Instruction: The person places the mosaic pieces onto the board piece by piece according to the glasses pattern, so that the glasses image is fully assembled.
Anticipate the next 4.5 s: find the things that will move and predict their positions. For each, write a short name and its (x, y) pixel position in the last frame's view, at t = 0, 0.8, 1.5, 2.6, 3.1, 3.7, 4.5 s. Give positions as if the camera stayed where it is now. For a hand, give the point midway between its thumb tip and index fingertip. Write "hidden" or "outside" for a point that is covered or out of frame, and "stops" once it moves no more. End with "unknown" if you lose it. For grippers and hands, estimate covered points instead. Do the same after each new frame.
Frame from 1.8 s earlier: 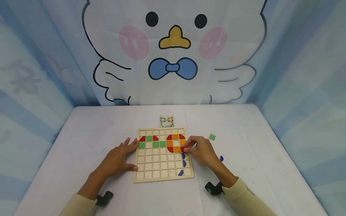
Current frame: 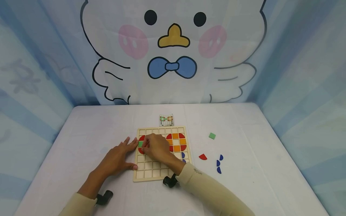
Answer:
green square tile: (212, 136) (212, 136) (212, 136) (212, 135) (210, 135) (189, 138) (157, 146)
right hand: (144, 148) (157, 145) (181, 141) (212, 133) (213, 134) (192, 136) (161, 145)

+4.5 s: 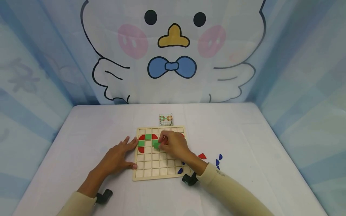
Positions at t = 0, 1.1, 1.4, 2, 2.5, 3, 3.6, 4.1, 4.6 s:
green square tile: (157, 146) (148, 150) stops
red quarter-circle tile: (202, 156) (202, 156) (202, 156) (202, 156) (202, 157) (201, 154) (193, 151) (182, 146) (165, 145)
right hand: (161, 144) (151, 148) (153, 146) (181, 143) (202, 150) (200, 155) (194, 152) (181, 148) (166, 145)

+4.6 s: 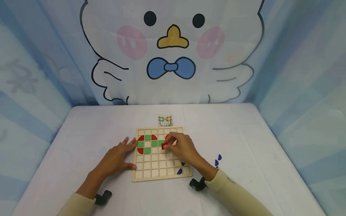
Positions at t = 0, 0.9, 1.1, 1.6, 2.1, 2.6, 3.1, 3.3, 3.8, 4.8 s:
red quarter-circle tile: (164, 146) (154, 150) stops
blue half-circle tile: (220, 157) (220, 157) (220, 157) (220, 157) (220, 157) (220, 157) (220, 157) (220, 156) (212, 154) (177, 151)
right hand: (165, 145) (155, 148) (155, 148) (162, 145) (188, 144) (211, 146) (219, 154) (219, 156) (213, 154) (178, 150)

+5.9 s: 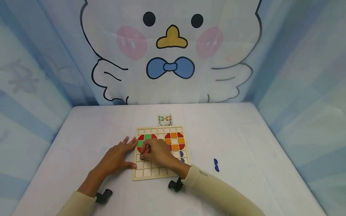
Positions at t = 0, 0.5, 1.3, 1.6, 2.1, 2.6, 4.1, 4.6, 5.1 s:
blue half-circle tile: (216, 161) (216, 161) hidden hidden (215, 161) (213, 159) (174, 156) (159, 158) (143, 164)
right hand: (143, 155) (142, 155) (180, 151) (200, 151) (216, 159) (214, 161) (174, 156) (159, 159) (145, 161)

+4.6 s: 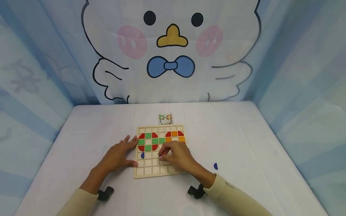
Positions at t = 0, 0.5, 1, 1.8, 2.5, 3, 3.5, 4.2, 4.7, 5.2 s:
blue half-circle tile: (159, 156) (144, 162) stops
blue half-circle tile: (216, 166) (216, 166) (216, 166) (216, 166) (215, 166) (215, 166) (211, 164) (166, 164) (147, 167) hidden
right hand: (160, 157) (146, 159) (143, 160) (150, 159) (197, 155) (216, 164) (210, 165) (168, 164) (148, 167) unknown

